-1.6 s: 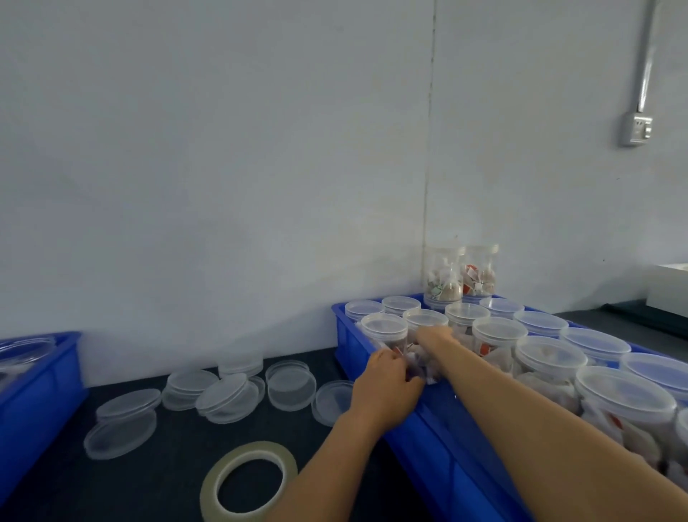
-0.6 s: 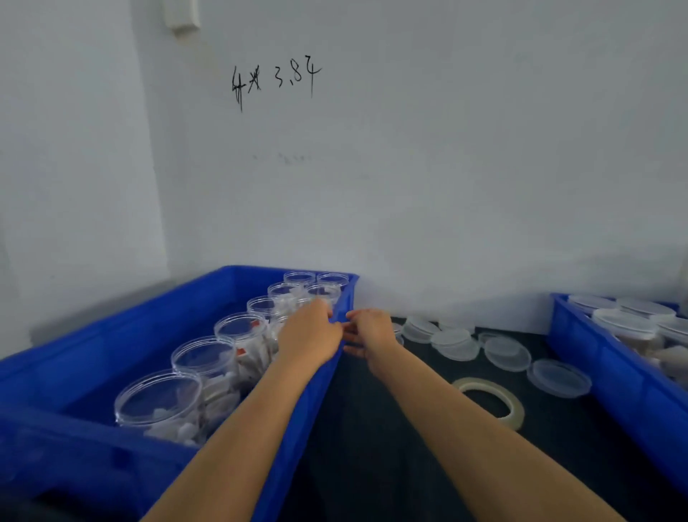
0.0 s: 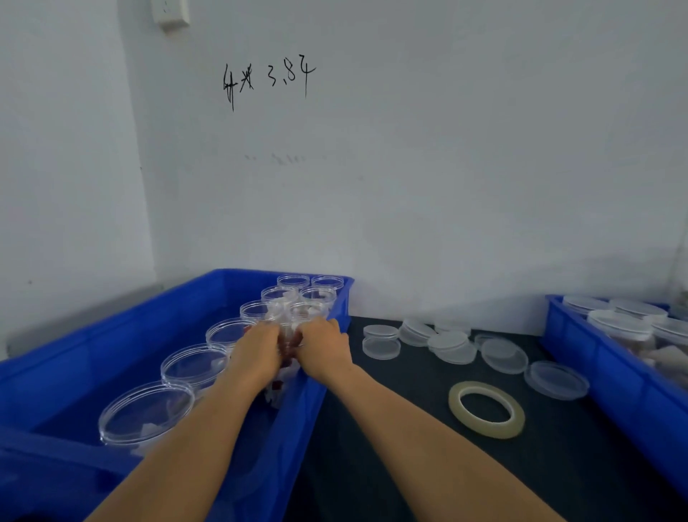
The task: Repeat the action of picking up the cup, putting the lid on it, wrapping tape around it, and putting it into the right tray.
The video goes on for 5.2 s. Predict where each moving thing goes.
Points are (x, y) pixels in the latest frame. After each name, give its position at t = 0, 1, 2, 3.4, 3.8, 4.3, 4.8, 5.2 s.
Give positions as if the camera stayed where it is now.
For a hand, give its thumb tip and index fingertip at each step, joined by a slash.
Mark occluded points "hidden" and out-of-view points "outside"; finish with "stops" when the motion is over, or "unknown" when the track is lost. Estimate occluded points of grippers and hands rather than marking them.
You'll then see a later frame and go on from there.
clear plastic jar of tea bags: (284, 355) (429, 363) (406, 371) (437, 383) (442, 384) (440, 386) (440, 387) (442, 391)
clear round plastic lid: (447, 340) (447, 340) (447, 340) (465, 368) (474, 373) (481, 371) (484, 375) (485, 379)
left hand: (286, 347)/(283, 340) (431, 347)/(420, 335) (428, 395)/(387, 349) (441, 425)/(430, 348) (456, 433)/(415, 338) (441, 402)/(415, 360) (447, 402)/(404, 349) (447, 401)/(410, 351)
right hand: (299, 344)/(298, 348) (435, 342)/(432, 341) (446, 342)/(451, 324) (464, 365)/(468, 349) (461, 370)/(470, 346) (477, 362)/(473, 345) (480, 374)/(475, 346) (474, 364)/(467, 344)

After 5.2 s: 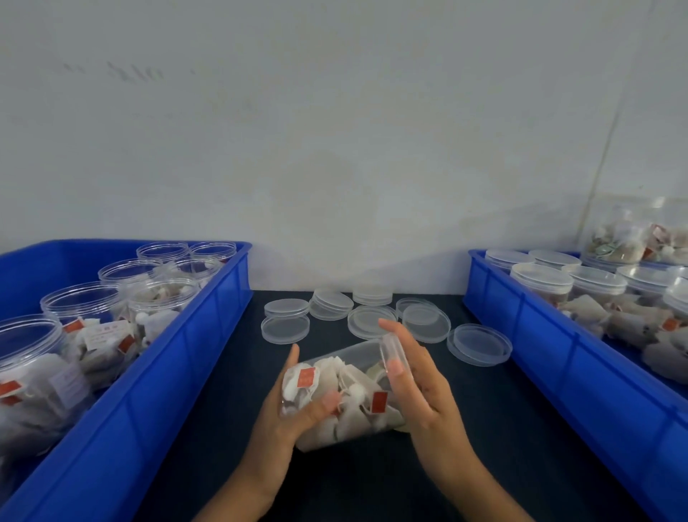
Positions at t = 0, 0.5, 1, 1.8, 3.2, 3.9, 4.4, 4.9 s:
clear plastic jar of tea bags: (341, 395) (335, 392) (333, 391) (328, 386) (306, 375) (301, 372) (297, 369) (297, 369)
clear round plastic lid: (398, 371) (391, 370) (388, 367) (382, 361) (315, 326) (298, 331) stops
roll of clear yellowish tape: (409, 407) (409, 407) (409, 407) (409, 407) (397, 394) (383, 372) (369, 388) (370, 389)
left hand: (345, 412)/(307, 335) (353, 393)/(318, 343) (322, 377)/(323, 366) (319, 386)/(327, 361) (338, 405)/(288, 347) (332, 381)/(322, 350) (352, 407)/(351, 392) (347, 407)/(349, 397)
right hand: (384, 353)/(375, 323) (379, 352)/(370, 320) (371, 381)/(370, 317) (368, 380)/(377, 315) (384, 375)/(390, 345) (383, 389)/(369, 384) (344, 407)/(340, 407) (339, 418)/(340, 413)

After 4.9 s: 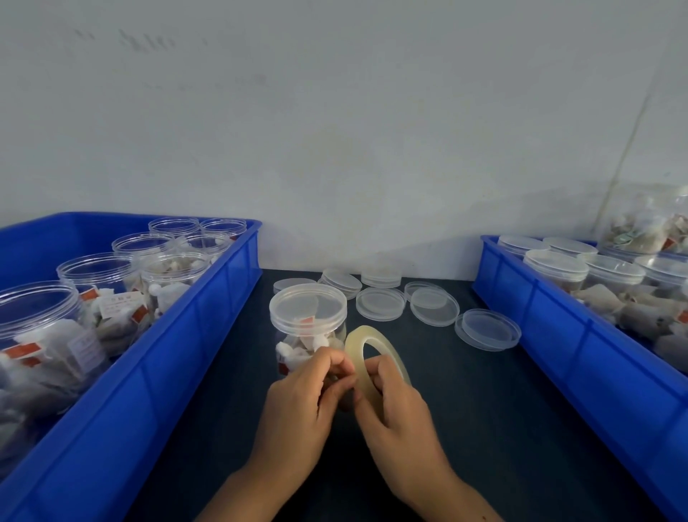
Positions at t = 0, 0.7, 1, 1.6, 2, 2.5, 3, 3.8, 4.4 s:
clear plastic jar of tea bags: (308, 340) (308, 340) (308, 340) (308, 340) (308, 340) (308, 340) (308, 340) (343, 382) (351, 386)
clear round plastic lid: (308, 307) (308, 307) (308, 307) (308, 307) (308, 307) (308, 307) (308, 307) (341, 314) (352, 321)
roll of clear yellowish tape: (378, 366) (377, 370) (373, 371) (363, 362) (361, 360) (368, 373) (366, 357) (419, 331) (414, 341)
left hand: (355, 382)/(358, 373) (346, 384)/(351, 385) (342, 373)/(346, 377) (338, 356)/(345, 345) (356, 373)/(351, 359) (338, 358)/(330, 366) (318, 341)/(323, 339) (366, 351)/(319, 289) (374, 376)/(331, 300)
right hand: (348, 392)/(348, 388) (347, 396)/(347, 388) (344, 386)/(350, 378) (358, 371)/(349, 375) (357, 372)/(347, 380) (357, 376)/(344, 357) (361, 360)/(356, 371) (390, 332)/(383, 348) (385, 337)/(385, 357)

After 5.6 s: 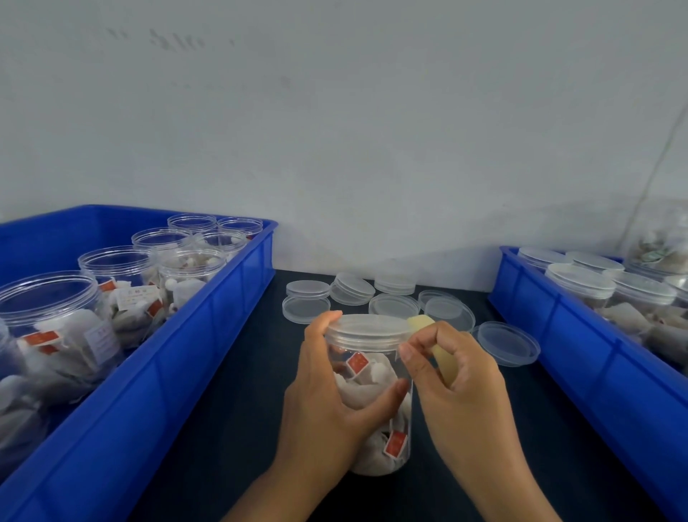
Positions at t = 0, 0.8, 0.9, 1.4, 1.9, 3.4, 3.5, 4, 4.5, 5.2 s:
clear plastic jar of tea bags: (369, 398) (366, 391) (366, 390) (365, 390) (356, 389) (335, 402) (336, 403) (343, 401) (350, 395) (325, 396)
clear round plastic lid: (369, 330) (373, 332) (372, 332) (362, 336) (353, 333) (344, 329) (347, 331) (353, 336) (363, 332) (328, 328)
roll of clear yellowish tape: (434, 347) (441, 371) (440, 376) (426, 382) (423, 362) (423, 348) (424, 354) (430, 363) (433, 428) (404, 367)
left hand: (415, 394)/(348, 309) (403, 407)/(351, 305) (406, 411)/(352, 306) (410, 402)/(344, 312) (394, 375)/(339, 310) (355, 367)/(338, 317) (357, 369)/(337, 317) (371, 392)/(328, 315) (351, 347)/(353, 318) (372, 353)/(317, 312)
right hand: (395, 348)/(399, 363) (394, 350)/(401, 360) (392, 352)/(399, 362) (383, 358)/(400, 308) (403, 348)/(400, 310) (407, 357)/(428, 380) (407, 364)/(429, 381) (404, 365)/(428, 390) (383, 357)/(413, 407) (390, 365)/(407, 399)

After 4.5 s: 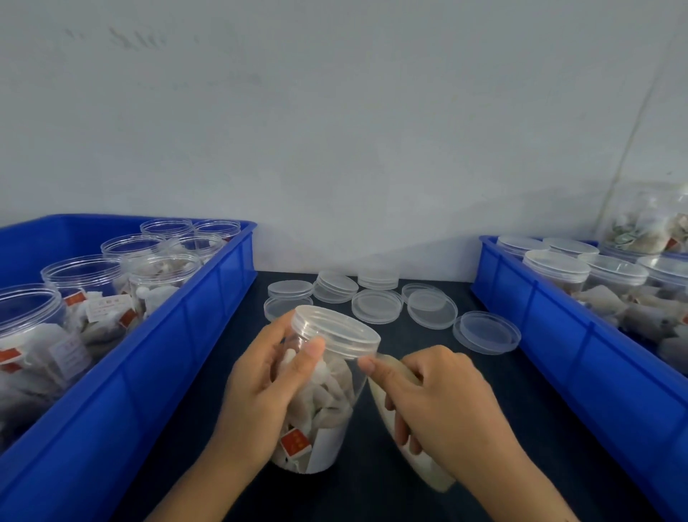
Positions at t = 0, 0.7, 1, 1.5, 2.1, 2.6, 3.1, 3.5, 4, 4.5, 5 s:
clear plastic jar of tea bags: (319, 395) (298, 397) (301, 399) (318, 417) (321, 415) (317, 395) (311, 386) (303, 387) (298, 389) (305, 392) (312, 405)
clear round plastic lid: (335, 329) (301, 328) (310, 331) (327, 342) (331, 341) (327, 327) (319, 322) (308, 323) (297, 325) (309, 330) (322, 336)
roll of clear yellowish tape: (411, 422) (377, 363) (375, 357) (394, 350) (394, 344) (388, 359) (376, 361) (379, 363) (374, 353) (389, 350) (391, 346)
left hand: (323, 346)/(327, 316) (344, 351)/(291, 312) (335, 365)/(299, 313) (340, 392)/(315, 323) (338, 392)/(316, 324) (288, 330)/(291, 313) (326, 344)/(292, 317) (333, 341)/(301, 313) (331, 349)/(289, 311) (341, 364)/(304, 315) (341, 372)/(318, 320)
right hand: (357, 354)/(392, 402) (360, 362)/(384, 395) (380, 360)/(403, 391) (377, 346)/(400, 380) (388, 349)/(403, 375) (366, 349)/(390, 392) (355, 359)/(367, 392) (334, 367)/(359, 386) (358, 392)/(361, 359) (378, 360)/(409, 377) (381, 354)/(393, 366)

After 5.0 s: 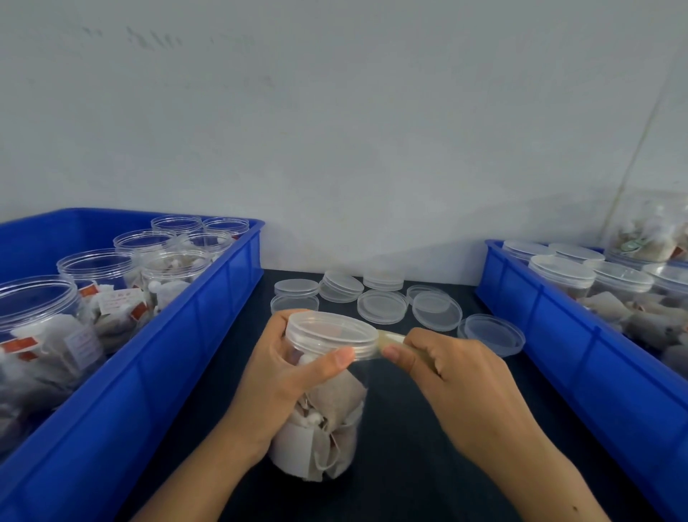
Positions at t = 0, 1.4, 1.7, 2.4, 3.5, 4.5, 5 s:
clear plastic jar of tea bags: (321, 400) (317, 388) (311, 388) (316, 394) (324, 389) (318, 403) (321, 404)
clear round plastic lid: (332, 334) (321, 326) (313, 327) (326, 330) (333, 326) (331, 335) (334, 339)
roll of clear yellowish tape: (400, 344) (381, 370) (374, 369) (402, 351) (393, 357) (404, 355) (403, 358)
left hand: (351, 368)/(328, 318) (364, 363)/(291, 307) (352, 361)/(288, 309) (354, 366)/(310, 313) (322, 334)/(326, 309) (347, 382)/(330, 323) (348, 394)/(318, 316)
right hand: (392, 352)/(401, 365) (359, 362)/(377, 391) (349, 362)/(367, 389) (384, 355)/(405, 375) (367, 353)/(387, 380) (386, 349)/(404, 377) (384, 350)/(400, 378)

